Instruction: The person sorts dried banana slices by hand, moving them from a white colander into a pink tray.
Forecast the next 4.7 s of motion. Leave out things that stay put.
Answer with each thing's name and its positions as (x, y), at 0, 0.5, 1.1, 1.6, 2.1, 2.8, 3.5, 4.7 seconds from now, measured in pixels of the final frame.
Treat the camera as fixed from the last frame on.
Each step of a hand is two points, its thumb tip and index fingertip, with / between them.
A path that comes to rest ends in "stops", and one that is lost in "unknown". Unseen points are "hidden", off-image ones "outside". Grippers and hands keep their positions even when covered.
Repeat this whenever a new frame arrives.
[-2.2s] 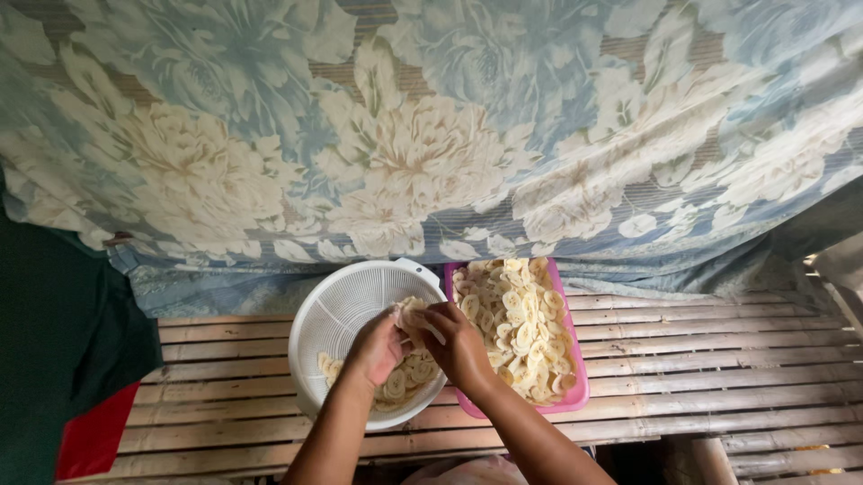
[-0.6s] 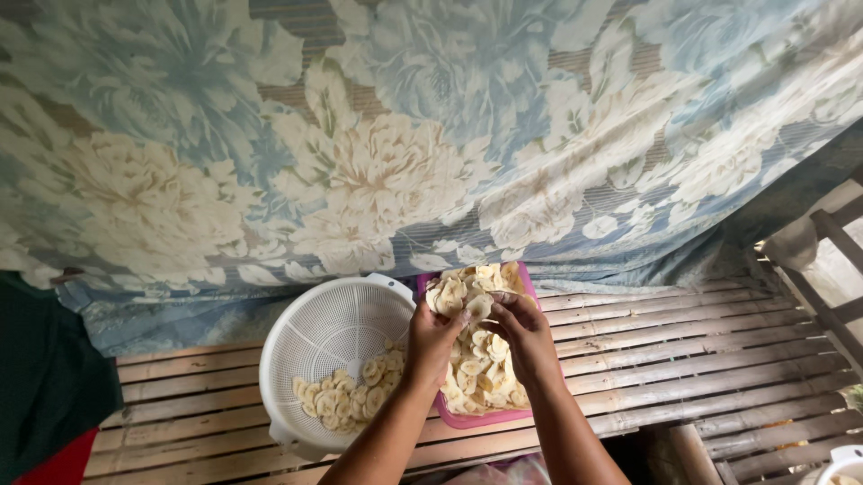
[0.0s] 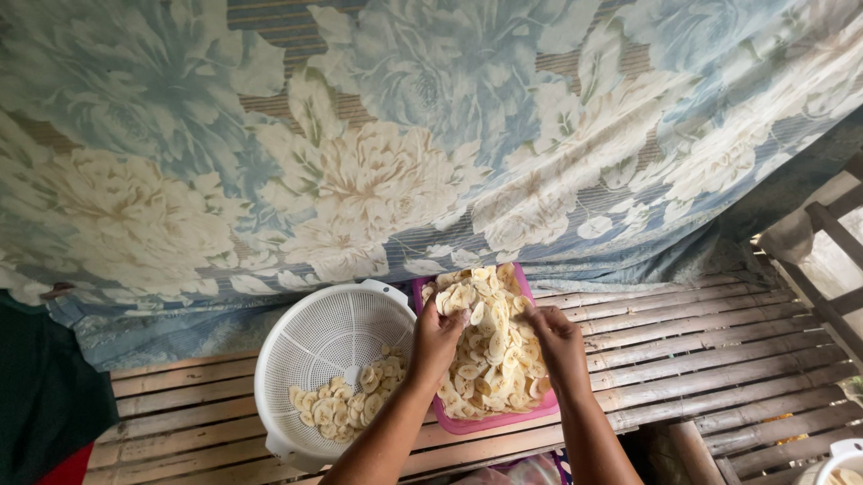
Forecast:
left hand: (467, 312)/(461, 294) (453, 306)/(460, 302) (461, 312)/(468, 309) (459, 307)/(471, 295) (478, 304)/(473, 286) (463, 305)/(467, 291) (468, 314)/(477, 300) (478, 315)/(479, 299)
right hand: (529, 314)/(520, 318) (470, 339)/(466, 325) (482, 338)/(474, 317) (497, 312)/(492, 310) (507, 306)/(501, 306) (512, 307)/(504, 307) (519, 306)/(519, 295) (502, 307)/(499, 301)

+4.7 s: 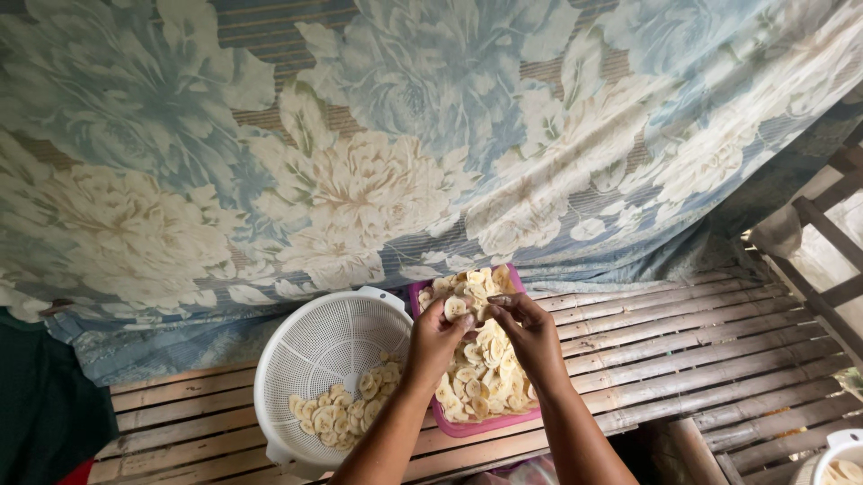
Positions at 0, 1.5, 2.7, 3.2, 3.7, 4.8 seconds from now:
handful of pale banana slices: (461, 309) (478, 327) hidden hidden hidden hidden
handful of pale banana slices: hidden hidden (397, 389) (395, 383) (399, 323) (448, 305)
left hand: (469, 317)/(470, 302) (482, 338)/(478, 308) (395, 414)/(402, 400) (399, 400)/(399, 393) (389, 328)/(402, 307) (440, 303)/(440, 294)
right hand: (492, 308)/(490, 302) (490, 341)/(491, 327) (402, 446)/(387, 431) (405, 442)/(390, 404) (422, 335)/(416, 318) (467, 307)/(468, 298)

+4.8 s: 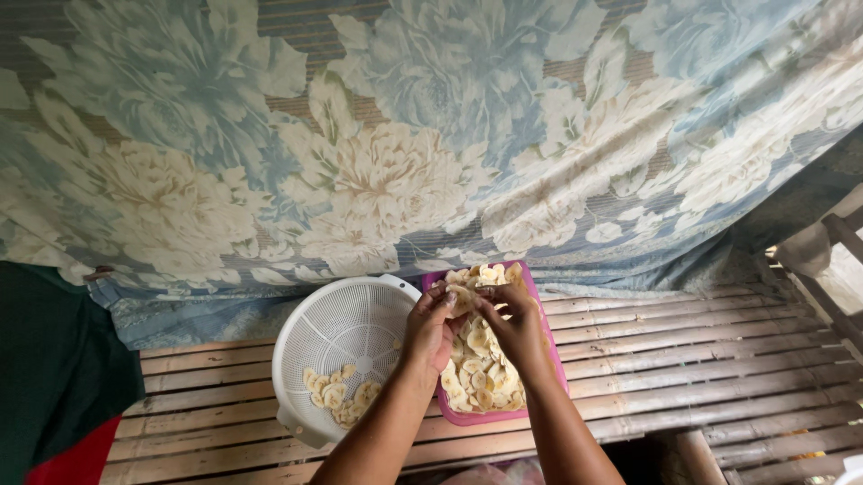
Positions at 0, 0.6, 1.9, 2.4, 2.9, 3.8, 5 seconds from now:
handful of pale banana slices: (457, 299) (456, 299) (470, 306) (465, 306) (469, 300) (462, 306) (471, 321)
left hand: (450, 297)/(451, 288) (459, 300)/(456, 288) (478, 310)/(468, 297) (479, 307)/(467, 293) (479, 309)/(466, 288) (464, 311)/(466, 306) (477, 325)/(483, 322)
right hand: (476, 302)/(478, 293) (468, 311)/(471, 299) (505, 308)/(505, 296) (494, 313)/(496, 299) (502, 305)/(501, 297) (484, 319)/(484, 303) (479, 312)/(477, 306)

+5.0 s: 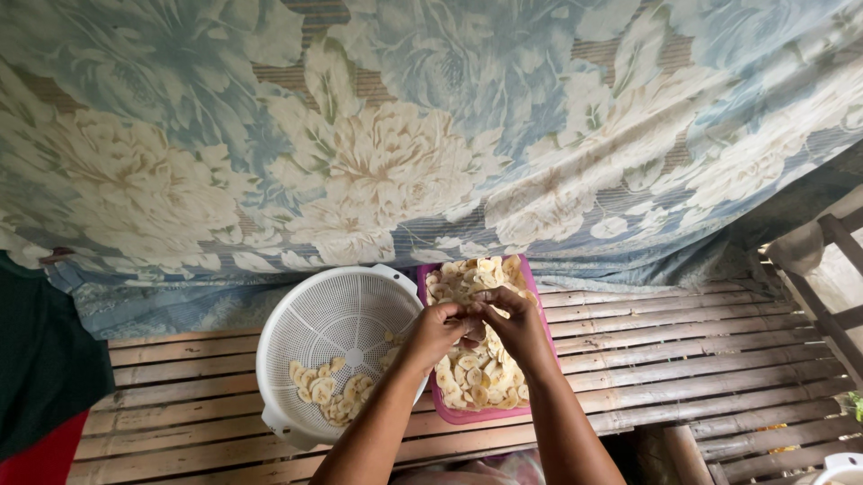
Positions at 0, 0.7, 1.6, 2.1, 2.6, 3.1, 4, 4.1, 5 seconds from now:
left hand: (473, 319)/(480, 316) (462, 310)/(467, 297) (459, 308)/(462, 299) (461, 302)/(462, 295) (456, 278)/(470, 273) (458, 306)/(465, 270) (478, 309)/(474, 308) (470, 306)/(468, 305) (352, 385)/(323, 362)
right hand: (478, 307)/(475, 299) (468, 315)/(471, 297) (497, 313)/(494, 298) (503, 304)/(500, 300) (506, 297)/(504, 290) (475, 319)/(475, 304) (489, 313)/(492, 301) (499, 312)/(502, 300) (407, 420)/(396, 395)

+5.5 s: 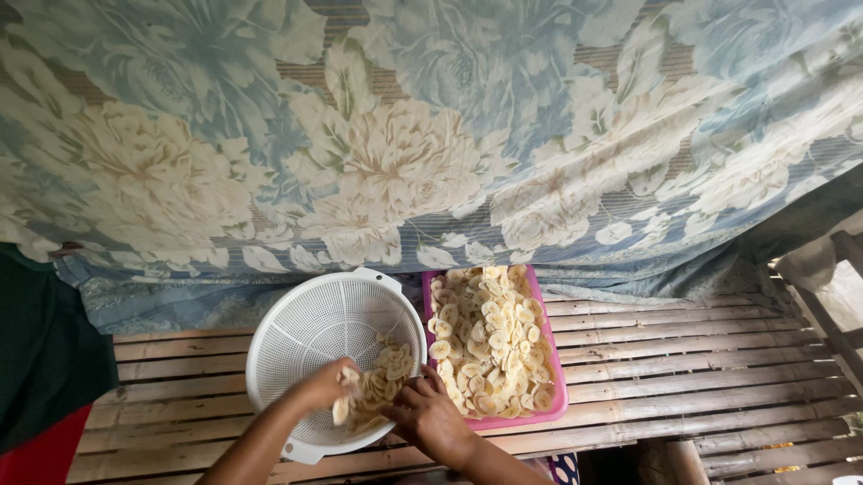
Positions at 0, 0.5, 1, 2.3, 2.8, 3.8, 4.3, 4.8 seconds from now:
handful of pale banana slices: (347, 392) (380, 319) (425, 311) (434, 310) (461, 310) (458, 303) stops
left hand: (358, 386)/(363, 374) (375, 303)/(389, 289) (436, 314)/(437, 287) (445, 304)/(442, 283) (473, 310)/(472, 292) (469, 302)/(466, 283) (456, 290)/(458, 275) (467, 306)/(466, 288)
right hand: (396, 430)/(382, 407) (414, 365)/(417, 340) (466, 324)/(471, 315) (516, 318)/(517, 314) (509, 324)/(508, 318) (509, 314)/(505, 310) (489, 323)/(492, 313) (497, 324)/(498, 315)

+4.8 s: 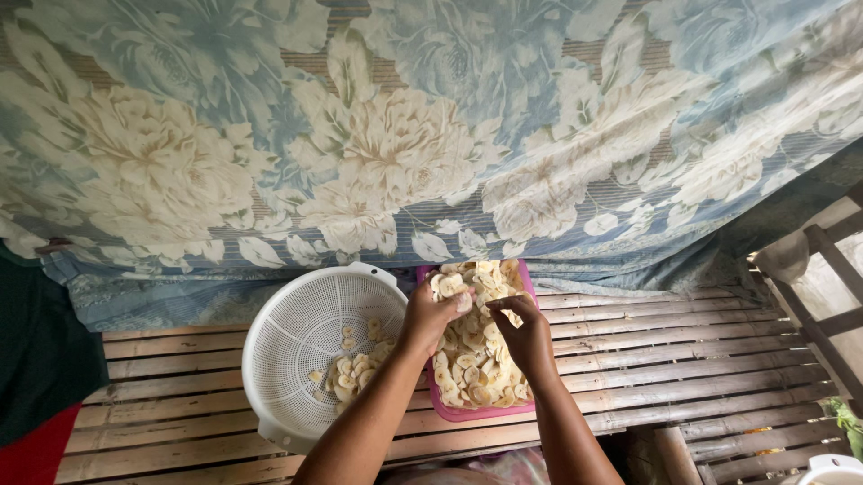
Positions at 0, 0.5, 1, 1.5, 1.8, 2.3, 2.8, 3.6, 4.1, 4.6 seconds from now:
handful of pale banana slices: (450, 290) (459, 295) (456, 305) (451, 302) (441, 298) (462, 312) (449, 314) (462, 313) hidden hidden
left hand: (461, 296)/(460, 280) (466, 297)/(471, 289) (475, 314)/(473, 307) (455, 309)/(458, 280) (442, 302)/(448, 280) (467, 318)/(470, 297) (454, 309)/(458, 284) (454, 310)/(462, 267) (367, 338)/(350, 325) (375, 394)/(377, 368)
right hand: (491, 312)/(491, 304) (490, 300)/(490, 293) (495, 295)/(494, 297) (471, 314)/(473, 302) (478, 308)/(477, 303) (491, 310)/(491, 307) (507, 308)/(501, 312) (495, 325)/(500, 320) (475, 335)/(476, 325) (394, 401)/(394, 391)

